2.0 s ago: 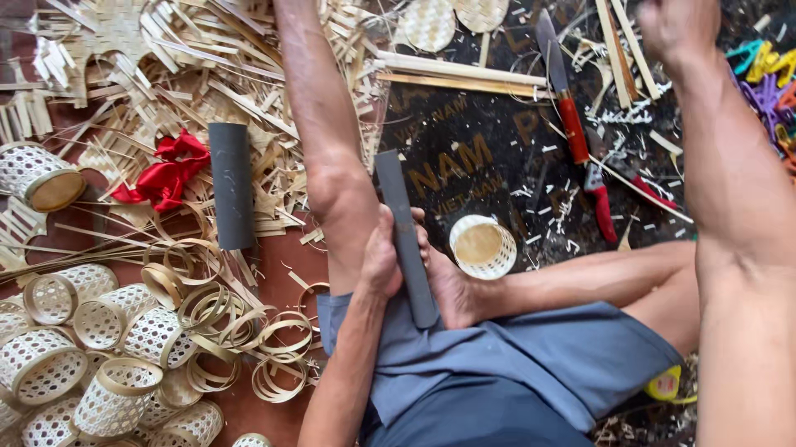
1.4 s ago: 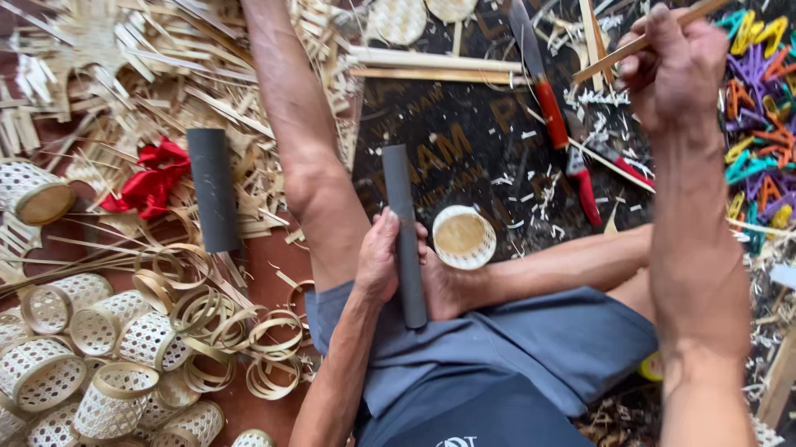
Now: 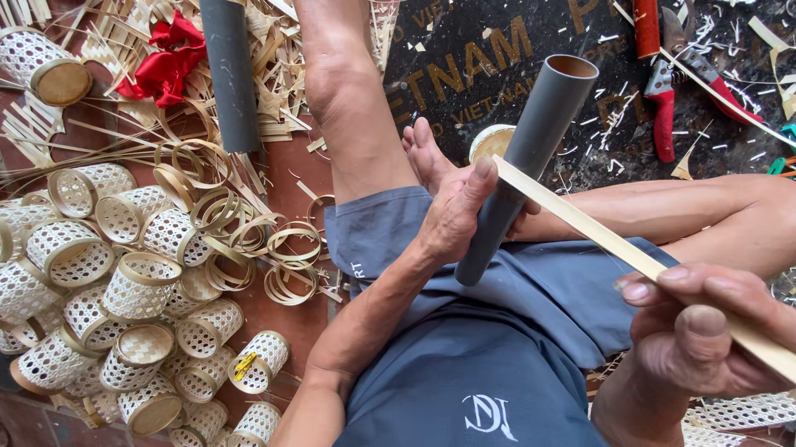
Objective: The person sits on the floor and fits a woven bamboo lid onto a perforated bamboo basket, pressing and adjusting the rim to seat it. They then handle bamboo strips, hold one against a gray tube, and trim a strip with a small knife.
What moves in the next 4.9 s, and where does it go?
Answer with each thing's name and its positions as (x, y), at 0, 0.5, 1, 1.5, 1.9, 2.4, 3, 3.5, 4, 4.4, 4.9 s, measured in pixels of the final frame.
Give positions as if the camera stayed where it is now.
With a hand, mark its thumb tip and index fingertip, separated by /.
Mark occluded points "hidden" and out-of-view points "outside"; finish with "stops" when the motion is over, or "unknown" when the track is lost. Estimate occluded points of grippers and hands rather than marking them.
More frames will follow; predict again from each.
narrow gray plastic pipe: (522, 171) (524, 170) (583, 287) (487, 152) (530, 224) (516, 173) (519, 249) (473, 259) (273, 169) (299, 176) (349, 190)
flat bamboo strip: (641, 261) (643, 255) (548, 222) (530, 205) (554, 241) (540, 167) (536, 237) (471, 250) (397, 233) (392, 179) (350, 219)
left hand: (480, 178)/(521, 194) (499, 178)/(516, 195) (536, 254)/(578, 312) (500, 161)/(496, 103) (495, 211)/(537, 236) (530, 206)/(533, 149) (509, 233)/(537, 220) (458, 235)/(492, 249) (284, 160)/(282, 147) (362, 193)/(360, 185) (272, 219)/(306, 191)
right hand: (713, 316)/(721, 282) (752, 337)/(719, 299) (550, 172)/(517, 148) (548, 208)/(563, 177) (662, 230)/(634, 210) (644, 169)/(625, 175) (558, 250)/(585, 188) (478, 239)/(493, 185) (403, 238)/(412, 226) (394, 217)/(401, 204) (715, 147)/outside

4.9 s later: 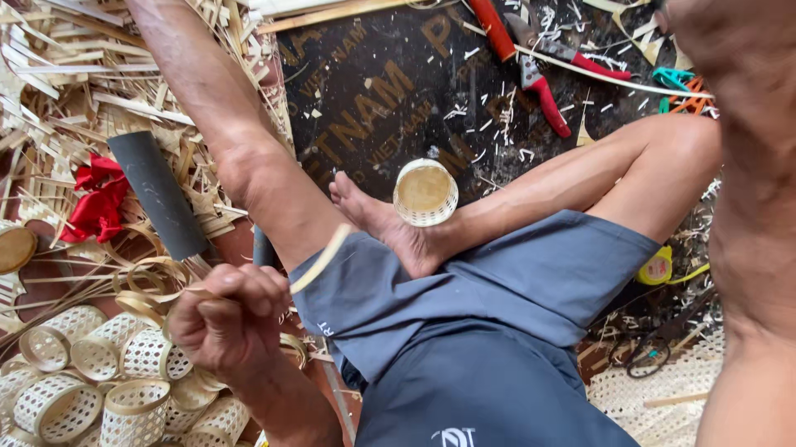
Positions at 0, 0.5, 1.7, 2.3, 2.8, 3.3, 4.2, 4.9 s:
flat bamboo strip: (296, 283) (330, 238) (343, 226) (313, 225) (358, 215) (363, 198) (408, 187) (402, 197)
dark metal cutting pliers: hidden hidden hidden hidden hidden hidden (472, 184) (474, 201)
long thin pale bamboo sliver: (622, 83) (440, 24) (441, 36) stops
left hand: (214, 314)/(239, 276) (311, 253)/(319, 240) (336, 228)/(341, 219) (276, 213)/(277, 232) (353, 226)/(355, 236) (361, 211)/(369, 219) (434, 191)/(432, 175) (439, 200)/(435, 191)
right hand: (588, 109)/(636, 36) (392, 256)/(337, 169) (538, 62)/(565, 28) (644, 261)/(667, 256) unknown

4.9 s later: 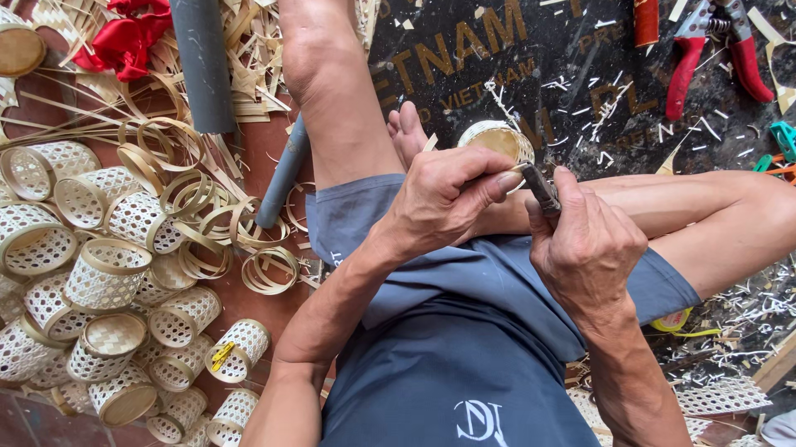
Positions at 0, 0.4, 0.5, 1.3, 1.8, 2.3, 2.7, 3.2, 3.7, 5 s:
flat bamboo strip: (473, 161) (466, 161) (466, 164) (459, 183) (457, 187) (501, 189) (409, 121) (448, 171) (440, 170) (424, 176)
dark metal cutting pliers: (541, 194) (538, 195) (540, 203) (524, 241) (525, 243) (602, 211) (585, 200) (569, 217) (561, 218) (537, 224)
left hand: (513, 179)/(511, 168) (512, 184)/(510, 171) (511, 192)/(507, 180) (501, 222)/(490, 210) (504, 229)/(494, 214) (370, 158)/(376, 165) (394, 166)/(408, 115) (523, 203)/(528, 181) (524, 202)/(525, 180) (502, 211)/(498, 194)
right hand: (527, 194)/(564, 164) (526, 198)/(552, 180) (520, 212)/(540, 201) (503, 258)/(501, 247) (503, 255)/(502, 246) (575, 214)/(569, 198) (559, 214)/(578, 187) (550, 206)/(590, 176) (540, 205)/(585, 177) (508, 221)/(537, 193)

